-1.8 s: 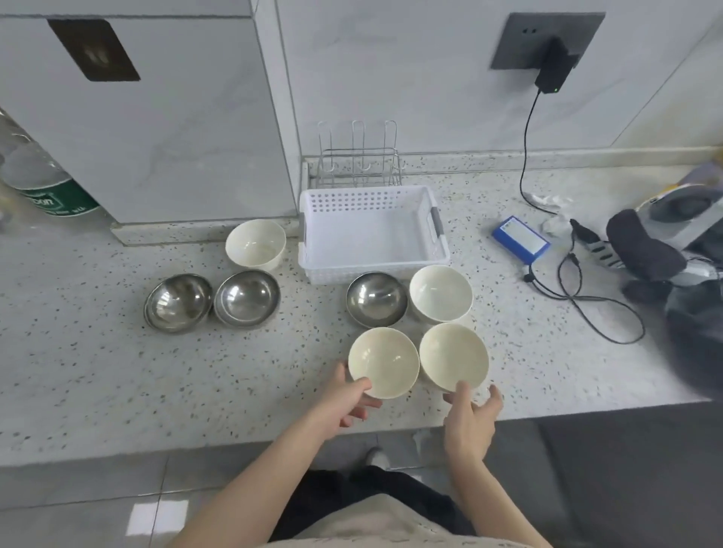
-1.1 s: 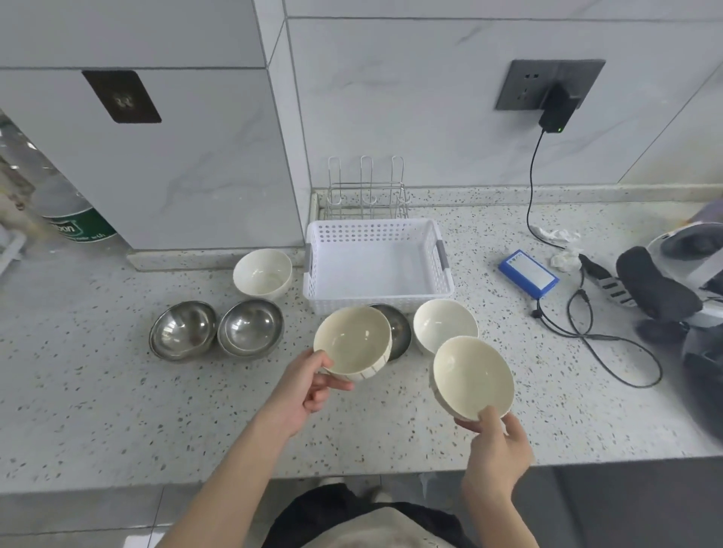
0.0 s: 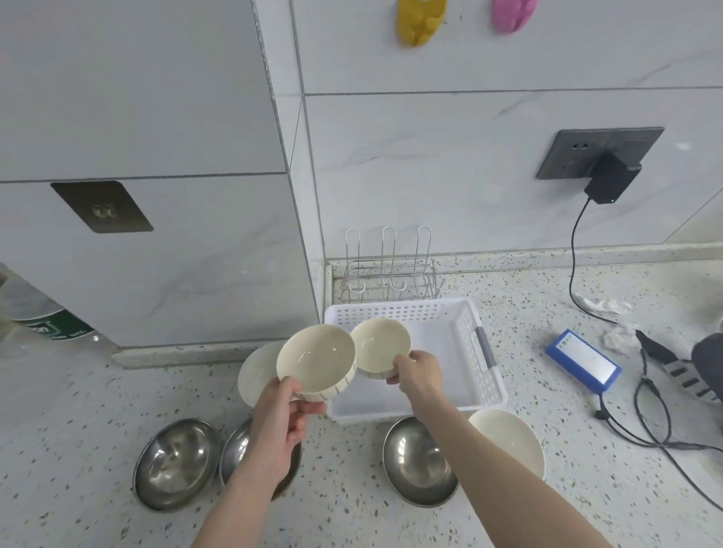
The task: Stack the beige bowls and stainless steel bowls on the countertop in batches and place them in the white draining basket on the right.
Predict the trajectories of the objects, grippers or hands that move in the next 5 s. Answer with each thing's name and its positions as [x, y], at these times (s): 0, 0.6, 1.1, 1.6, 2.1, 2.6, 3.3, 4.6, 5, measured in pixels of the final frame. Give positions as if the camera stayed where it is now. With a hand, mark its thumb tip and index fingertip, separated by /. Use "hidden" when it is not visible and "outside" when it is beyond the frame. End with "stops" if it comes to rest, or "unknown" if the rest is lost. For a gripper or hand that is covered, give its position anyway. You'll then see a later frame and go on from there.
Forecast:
beige ceramic bowl: [316, 363] [323, 355] [349, 350] [364, 333] [366, 327] [363, 334] stops
beige ceramic bowl: [381, 347] [374, 339] [368, 361] stops
white ceramic bowl: [260, 373] [260, 373] [260, 373] [260, 373] [260, 373] [260, 373] [279, 376] [328, 384] [385, 396]
left hand: [298, 387]/[306, 381] [306, 379]/[314, 371] [331, 366]/[333, 361] [347, 344]/[347, 334] [318, 335]/[319, 332] [241, 368]/[245, 367] [250, 393]/[250, 394] [307, 418]/[313, 414] [367, 430]/[369, 425]
right hand: [399, 364]/[395, 366] [385, 365]/[378, 356] [396, 347]/[397, 352] [394, 346]/[389, 330] [389, 340]/[394, 323] [386, 347]/[395, 330] [383, 342]/[409, 334] [575, 417]/[568, 411] [530, 461]/[527, 451]

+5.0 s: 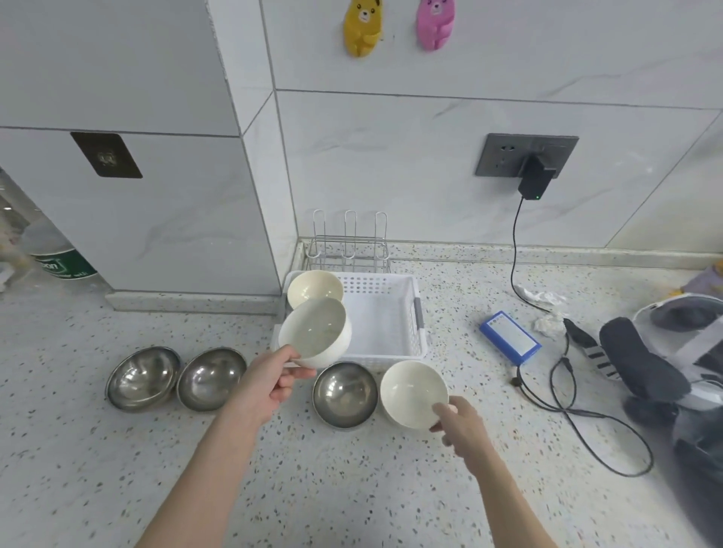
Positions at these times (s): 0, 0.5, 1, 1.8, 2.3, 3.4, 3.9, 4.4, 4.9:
white ceramic bowl: [315, 332] [345, 325] [377, 308] [368, 309] hidden hidden [386, 320] stops
white ceramic bowl: [413, 394] [463, 368] [464, 311] [401, 288] [384, 296] stops
left hand: [297, 357]/[301, 356] [325, 343]/[328, 344] [364, 326]/[364, 328] [356, 309]/[360, 315] [366, 311]/[362, 311] [367, 317]/[365, 306] [300, 337]/[304, 334] [134, 405]/[140, 410] [135, 404]/[124, 389]
right hand: [438, 404]/[441, 401] [488, 385]/[481, 389] [484, 334]/[475, 334] [426, 295]/[421, 300] [407, 296]/[406, 305] [402, 293]/[405, 288] [382, 315]/[371, 309] [242, 390]/[256, 379] [227, 401]/[253, 374]

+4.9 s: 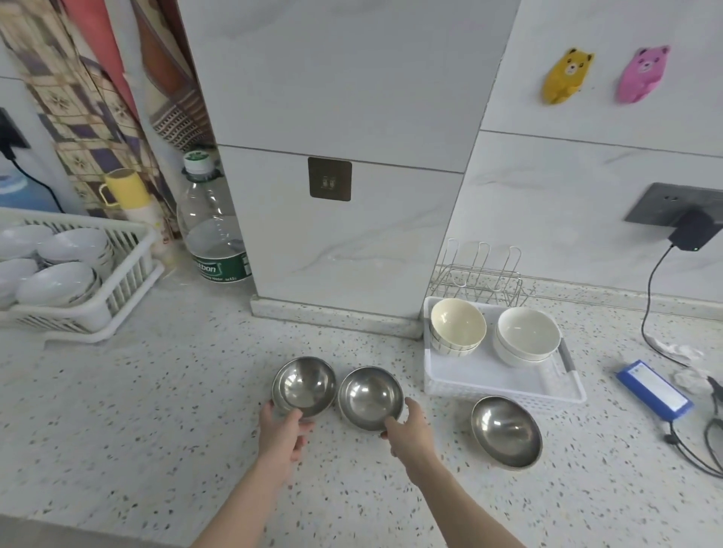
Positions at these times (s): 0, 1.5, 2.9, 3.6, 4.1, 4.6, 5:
stainless steel bowl: [305, 388] [469, 344] [479, 363] [489, 365] stops
stainless steel bowl: [371, 398] [560, 359] [536, 375] [562, 378] stops
left hand: [298, 413]/[281, 396] [454, 365]/[428, 327] [452, 368]/[455, 367] [459, 358]/[460, 364] [453, 352]/[456, 362] [445, 355]/[433, 343] [480, 404]/[469, 423]
right hand: [391, 422]/[404, 397] [591, 372]/[592, 349] [560, 364]/[555, 377] [503, 354]/[498, 350] [492, 353]/[491, 359] [489, 367]/[482, 362] [532, 393]/[523, 383]

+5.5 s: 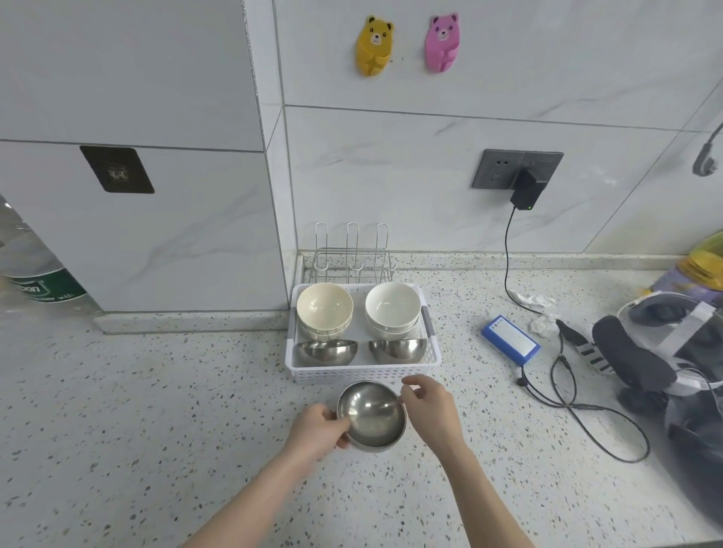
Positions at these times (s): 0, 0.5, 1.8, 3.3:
stainless steel bowl: [372, 415] [346, 366] [332, 308] [328, 336]
left hand: [344, 424]/[346, 429] [317, 385]/[322, 389] [311, 294]/[310, 300] [319, 334]/[320, 326]
right hand: [407, 387]/[399, 378] [376, 367]/[374, 345] [348, 302]/[354, 296] [332, 333]/[345, 328]

